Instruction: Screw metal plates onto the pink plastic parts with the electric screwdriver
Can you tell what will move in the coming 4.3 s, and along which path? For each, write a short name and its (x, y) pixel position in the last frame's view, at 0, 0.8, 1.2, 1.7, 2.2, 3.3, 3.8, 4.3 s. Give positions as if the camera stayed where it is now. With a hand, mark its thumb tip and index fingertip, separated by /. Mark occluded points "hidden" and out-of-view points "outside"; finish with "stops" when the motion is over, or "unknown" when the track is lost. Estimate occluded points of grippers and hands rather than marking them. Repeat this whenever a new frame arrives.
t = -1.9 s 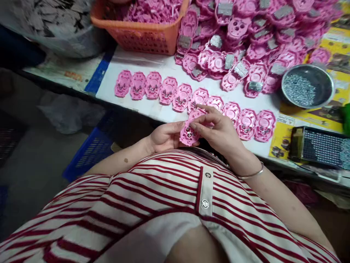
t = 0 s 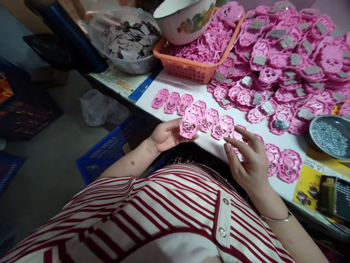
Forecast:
pink plastic shell: (191, 121) (141, 89) (145, 90) (149, 91) (151, 90) (154, 93) stops
left hand: (182, 119)/(194, 120) (138, 87)/(141, 87) (146, 86)/(144, 87) (148, 85)/(148, 89) (148, 83)/(149, 89) (133, 46)/(133, 39) (146, 54)/(147, 48) (150, 65)/(150, 50)
right hand: (225, 148)/(223, 137) (222, 143)/(220, 136) (220, 146)/(216, 139) (225, 150)/(221, 144) (229, 154)/(224, 147) unknown

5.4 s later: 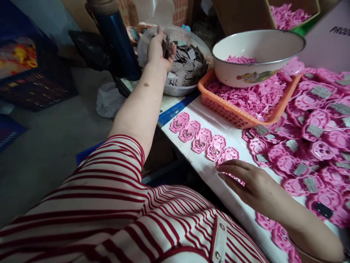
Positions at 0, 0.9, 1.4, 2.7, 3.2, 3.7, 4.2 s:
handful of metal plates: (166, 54) (189, 158) (181, 161) (171, 150) (168, 149) (170, 152) (172, 153)
silver metal plate: hidden hidden (190, 154) (179, 121) (176, 122) stops
black metal plate: hidden hidden (183, 148) (173, 138) (172, 136) (177, 139) (183, 137)
right hand: (223, 175)/(215, 170) (187, 156)/(186, 155) (189, 148)/(194, 151) (182, 120)/(182, 121) (180, 119)/(181, 120) (170, 130)/(178, 135) (184, 135)/(186, 137)

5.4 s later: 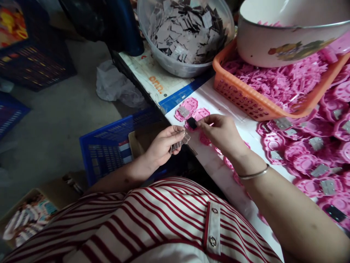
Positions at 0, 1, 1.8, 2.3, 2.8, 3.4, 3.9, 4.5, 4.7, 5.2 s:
handful of metal plates: (180, 142) (189, 151) (190, 158) (195, 175) (190, 154) (189, 157) (200, 167) (197, 164) (200, 162) (210, 177)
silver metal plate: hidden (200, 143) (202, 143) (204, 139) (206, 135) (203, 137) stops
silver metal plate: hidden hidden hidden hidden hidden (202, 147) (214, 158) (220, 145) stops
left hand: (188, 133)/(182, 131) (201, 138)/(193, 137) (206, 148)/(198, 151) (204, 170)/(202, 172) (199, 148)/(199, 145) (202, 149)/(202, 145) (212, 159)/(211, 160) (206, 153)/(209, 147) (209, 149)/(212, 140) (224, 166)/(221, 168)
right hand: (196, 122)/(197, 127) (206, 136)/(205, 147) (209, 155)/(202, 146) (204, 162)/(199, 160) (211, 130)/(212, 134) (207, 145)/(207, 152) (216, 161)/(215, 161) (226, 144)/(226, 144) (217, 154)/(221, 164) (235, 162)/(231, 169)

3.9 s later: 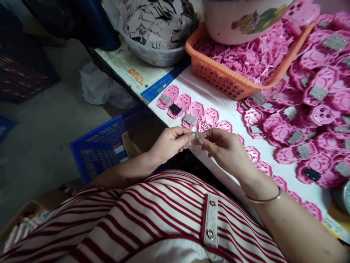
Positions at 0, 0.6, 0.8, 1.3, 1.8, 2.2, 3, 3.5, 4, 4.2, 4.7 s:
handful of metal plates: (185, 145) (183, 144) (186, 142) (196, 154) (191, 153) (199, 151) (192, 157) (195, 161) (206, 164) (203, 172) (206, 180)
silver metal plate: (198, 137) (205, 126) (203, 128) stops
silver metal plate: hidden hidden hidden (209, 139) (218, 139) (214, 142) stops
silver metal plate: hidden hidden hidden hidden hidden hidden (243, 141) (227, 154) hidden hidden hidden
silver metal plate: hidden hidden hidden hidden hidden hidden hidden hidden hidden (216, 154) (225, 162)
left hand: (195, 135)/(195, 138) (190, 132)/(193, 127) (192, 128)/(195, 120) (208, 141)/(206, 144) (205, 139)/(204, 140) (209, 136)/(209, 132) (210, 140)/(208, 147) (206, 154)/(209, 141) (217, 151)/(222, 143) (221, 156)/(223, 158) (225, 164)/(221, 168)
right hand: (197, 135)/(198, 137) (209, 122)/(209, 122) (198, 129)/(204, 140) (213, 132)/(214, 143) (220, 134)/(220, 137) (203, 150)/(209, 160) (240, 143)/(242, 143) (235, 153)/(234, 154) (213, 163)/(214, 168) (225, 161)/(221, 166) (242, 175)/(242, 169)

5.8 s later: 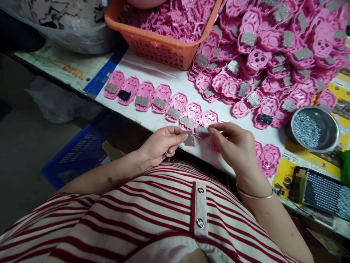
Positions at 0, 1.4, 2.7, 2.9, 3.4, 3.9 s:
handful of metal plates: (166, 154) (187, 150) hidden hidden hidden hidden
silver metal plate: (189, 138) (221, 146) (224, 153) stops
silver metal plate: hidden hidden (237, 164) (238, 157) hidden hidden
black metal plate: hidden hidden (193, 158) (196, 160) (214, 167) (230, 178)
left hand: (189, 136)/(184, 135) (203, 117)/(203, 129) (201, 127)/(210, 137) (210, 129)/(211, 142) (211, 122)/(233, 142) (234, 165)/(234, 166)
right hand: (206, 129)/(206, 128) (216, 153)/(215, 148) (243, 164)/(240, 166) (248, 155)/(245, 160) (227, 178)/(226, 163) (239, 184)/(234, 180)

